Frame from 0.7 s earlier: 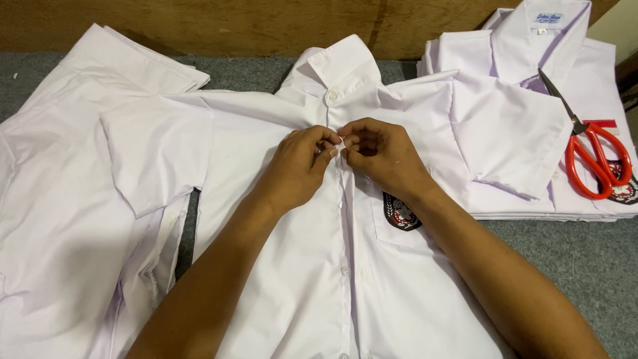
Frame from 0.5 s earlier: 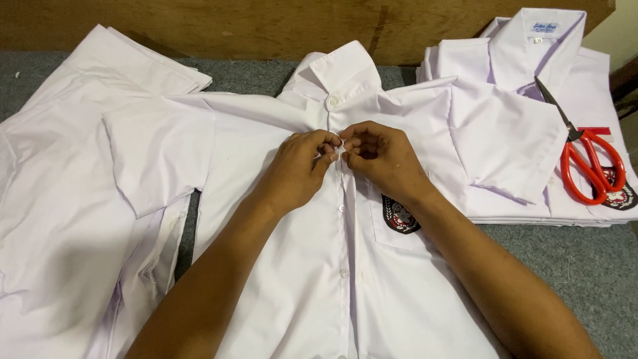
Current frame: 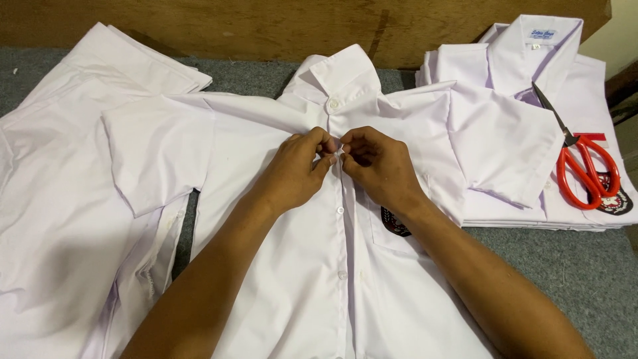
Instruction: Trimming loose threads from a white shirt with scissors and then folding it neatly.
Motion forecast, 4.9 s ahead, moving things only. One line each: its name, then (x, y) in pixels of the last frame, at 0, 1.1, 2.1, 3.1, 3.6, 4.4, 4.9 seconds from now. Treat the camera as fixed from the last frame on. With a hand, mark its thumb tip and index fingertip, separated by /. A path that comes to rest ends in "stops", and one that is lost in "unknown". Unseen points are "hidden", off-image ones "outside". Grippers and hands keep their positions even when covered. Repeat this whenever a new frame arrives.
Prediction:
left hand: (329, 158)/(336, 153) (328, 155)/(331, 155) (325, 152)/(331, 151) (325, 151)/(313, 126) (329, 155)/(326, 138) (325, 154)/(311, 134) (326, 163)/(322, 136)
right hand: (344, 159)/(343, 143) (349, 163)/(342, 149) (340, 169)/(343, 157) (343, 166)/(343, 156) (340, 166)/(343, 155) stops

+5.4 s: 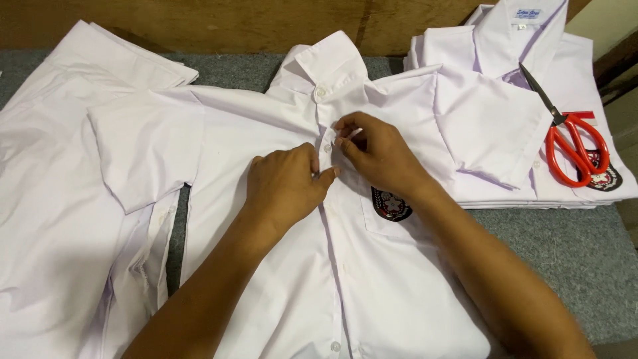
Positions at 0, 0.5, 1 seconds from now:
left hand: (327, 173)/(313, 176) (330, 172)/(306, 195) (327, 177)/(300, 192)
right hand: (341, 140)/(338, 129) (290, 58)/(313, 45) (296, 32)/(326, 43)

